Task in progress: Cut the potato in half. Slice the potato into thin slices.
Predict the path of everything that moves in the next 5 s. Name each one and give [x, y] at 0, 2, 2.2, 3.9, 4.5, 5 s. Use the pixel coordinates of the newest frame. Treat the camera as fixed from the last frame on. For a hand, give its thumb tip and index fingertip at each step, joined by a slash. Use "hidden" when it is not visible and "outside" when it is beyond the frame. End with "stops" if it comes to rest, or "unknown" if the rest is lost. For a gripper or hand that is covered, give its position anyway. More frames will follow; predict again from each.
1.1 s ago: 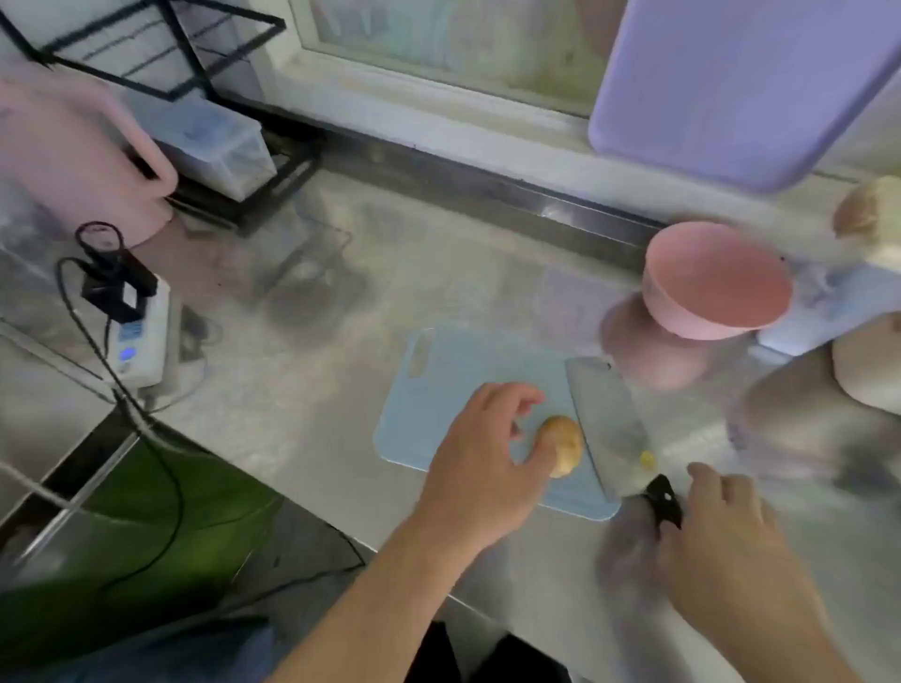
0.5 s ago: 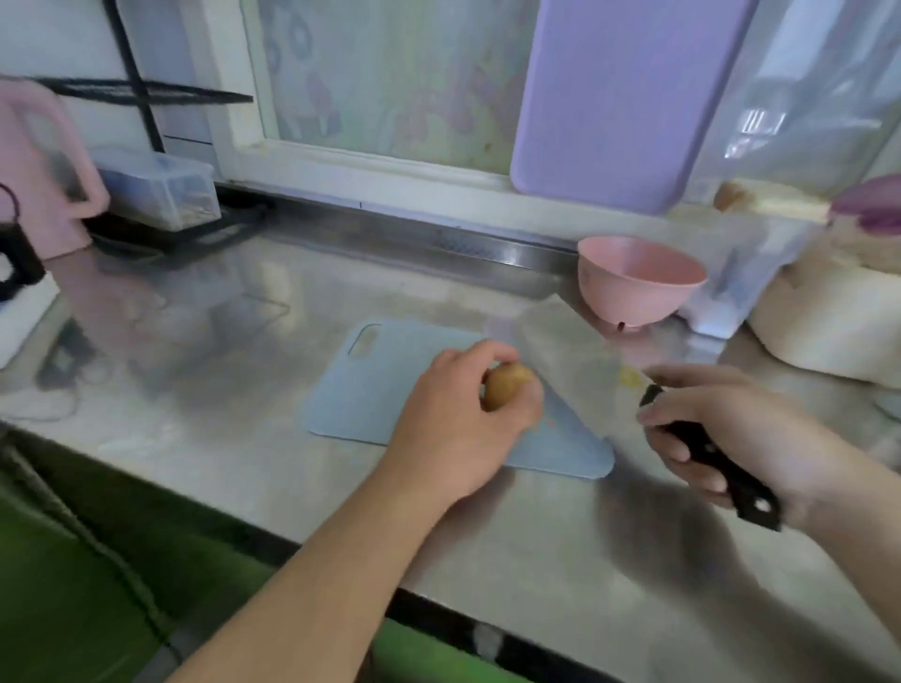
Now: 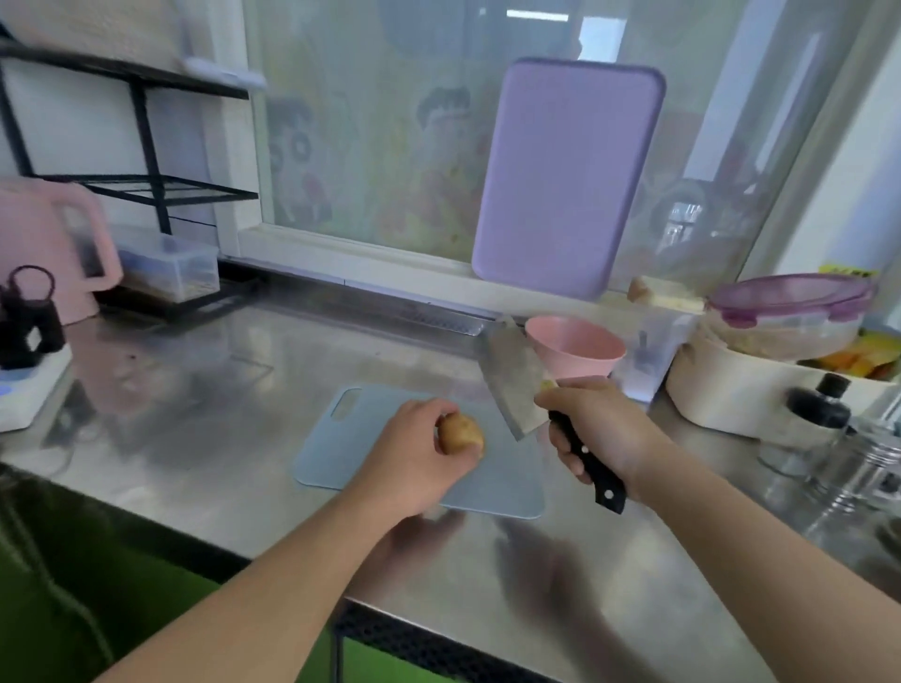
cleaver with black handle: [532, 394] hidden [481, 393] [513, 382] [505, 395] [517, 396]
yellow potato: [459, 435] [447, 424] [448, 424] [473, 417] [473, 417] [463, 409]
left hand: [477, 449]/[459, 409] [440, 404]/[439, 403] [441, 403]/[437, 403] [433, 422]/[437, 393] [466, 430]/[463, 406] [476, 410]/[462, 390]

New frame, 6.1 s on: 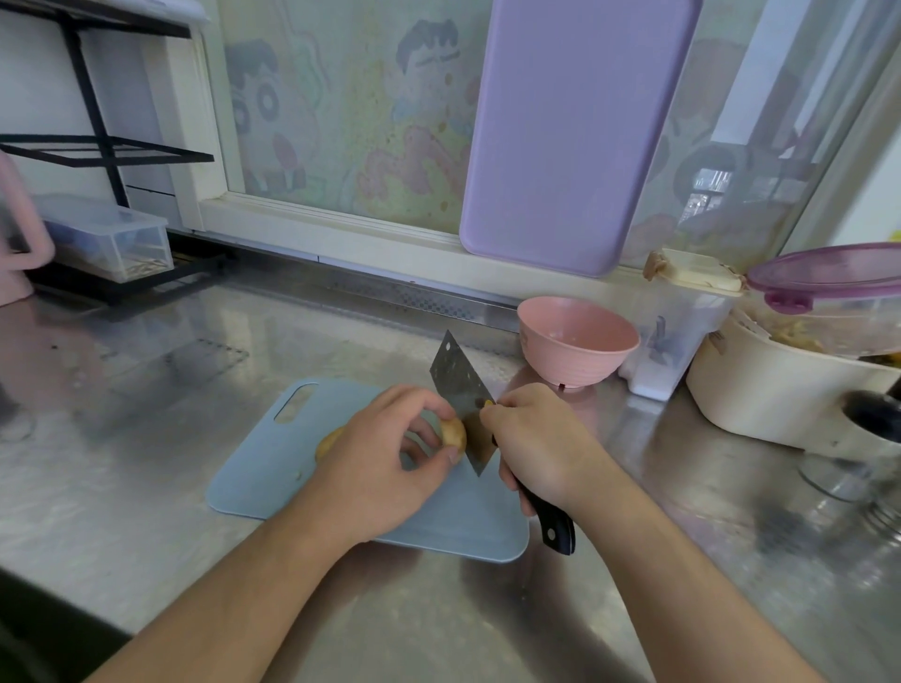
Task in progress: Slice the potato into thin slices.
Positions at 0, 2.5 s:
right hand: [500, 425]/[500, 450] [486, 438]/[482, 469]

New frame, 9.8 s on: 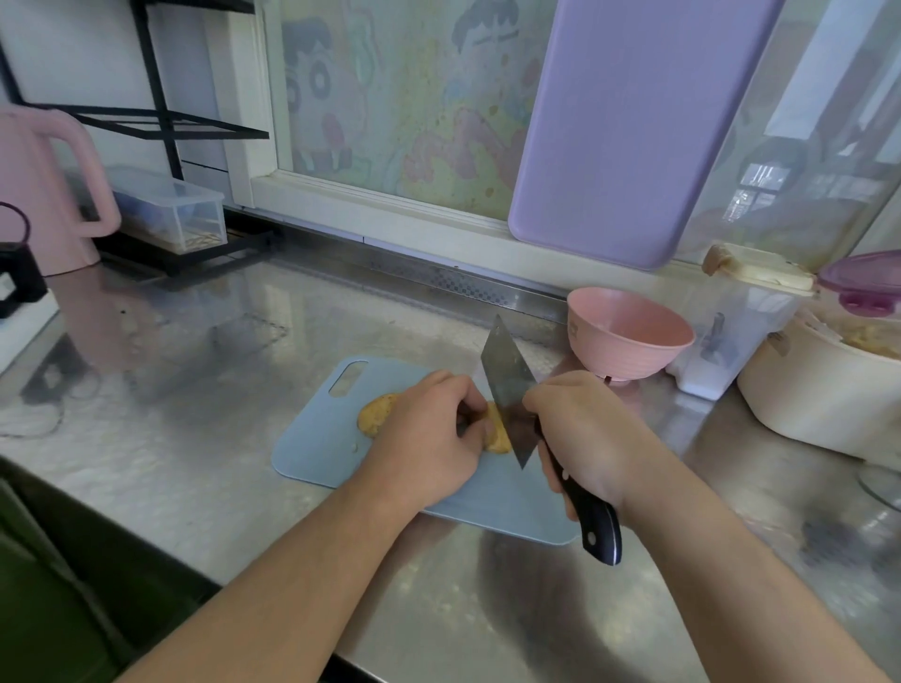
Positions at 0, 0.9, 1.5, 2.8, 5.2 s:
cleaver with black handle: [517, 400] [506, 407] [509, 404] [499, 409] hidden
right hand: [544, 417]/[543, 443] [521, 448]/[528, 433] [524, 427]/[546, 443] [513, 432]/[512, 457] unknown

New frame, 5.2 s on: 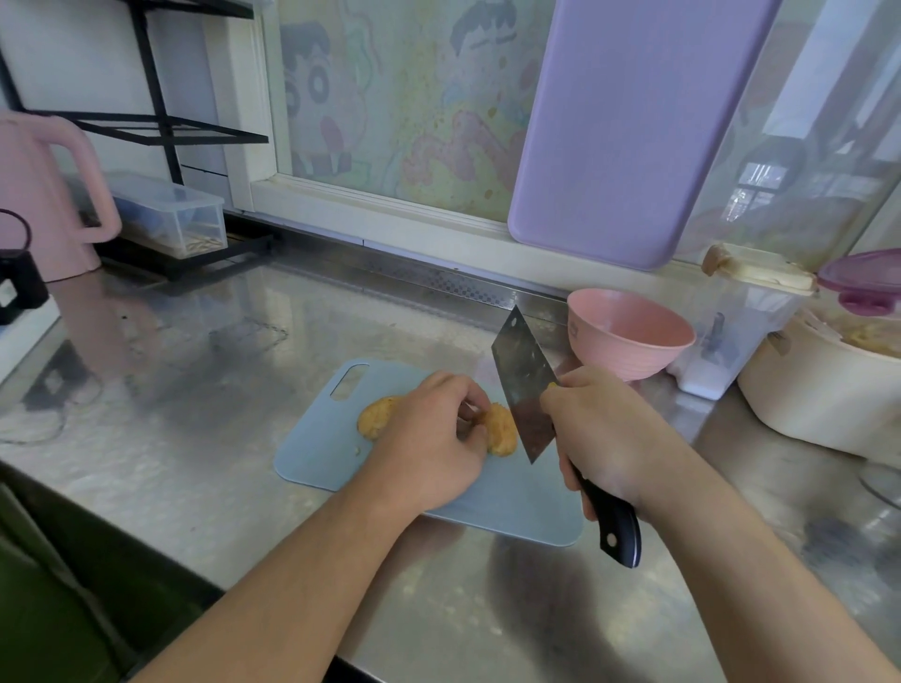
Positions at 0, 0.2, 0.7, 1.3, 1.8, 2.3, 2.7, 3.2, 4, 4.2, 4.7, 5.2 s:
cleaver with black handle: hidden hidden [538, 406] [538, 409] [540, 405] [541, 404] [542, 403] [552, 397] [512, 405] [501, 400] [498, 414] [494, 421]
yellow potato: [497, 430] [495, 429] [490, 429] [493, 435] [489, 420] [493, 421] [500, 417] [492, 418] [451, 422] [444, 422] [435, 428] [445, 431]
left hand: [481, 423]/[490, 405] [500, 441]/[506, 388] [512, 440]/[503, 394] [480, 435]/[511, 400] [485, 424]/[493, 391] [486, 436]/[493, 421] [493, 424]/[491, 415] [485, 423]/[488, 415] [451, 432]/[457, 415] [442, 428]/[440, 417] [449, 434]/[447, 422] [459, 437]/[457, 410]

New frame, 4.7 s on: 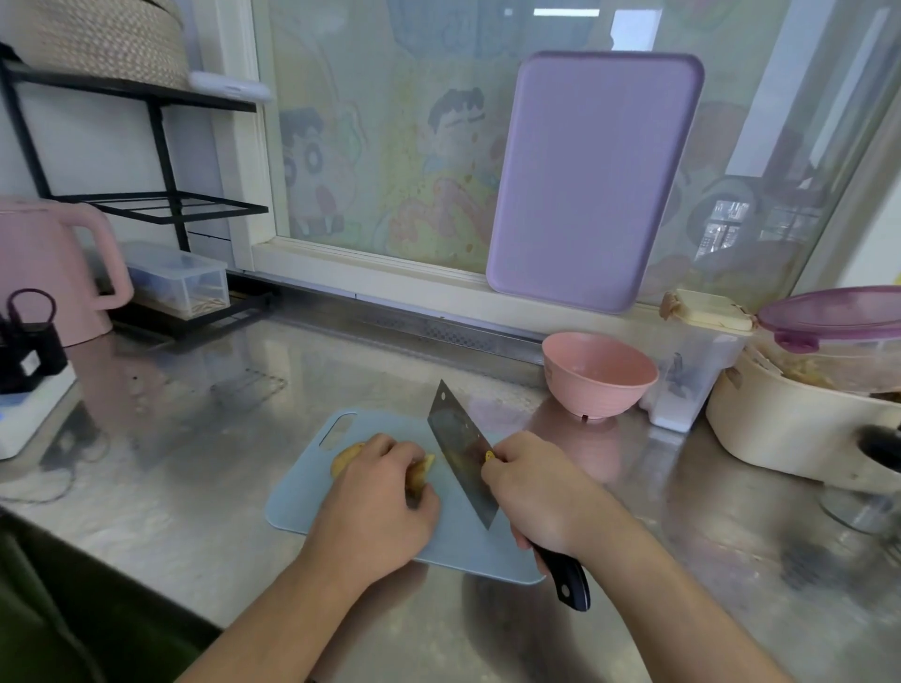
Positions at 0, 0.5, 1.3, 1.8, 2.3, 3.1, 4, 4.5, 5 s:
cleaver with black handle: [473, 458] [470, 464] [469, 466] [466, 457] [460, 461] [444, 468] [456, 466] [451, 465] [447, 468]
yellow potato: [420, 472] [429, 474] [439, 475] [439, 480] [440, 483] [438, 479] [439, 483] [436, 484] [432, 486]
right hand: [503, 467]/[509, 491] [499, 475]/[505, 497] [496, 477]/[501, 501] [494, 462]/[502, 494] [477, 466]/[485, 497] [487, 491]/[473, 511] [476, 477]/[482, 500] [481, 472]/[477, 496] [451, 463]/[448, 481]

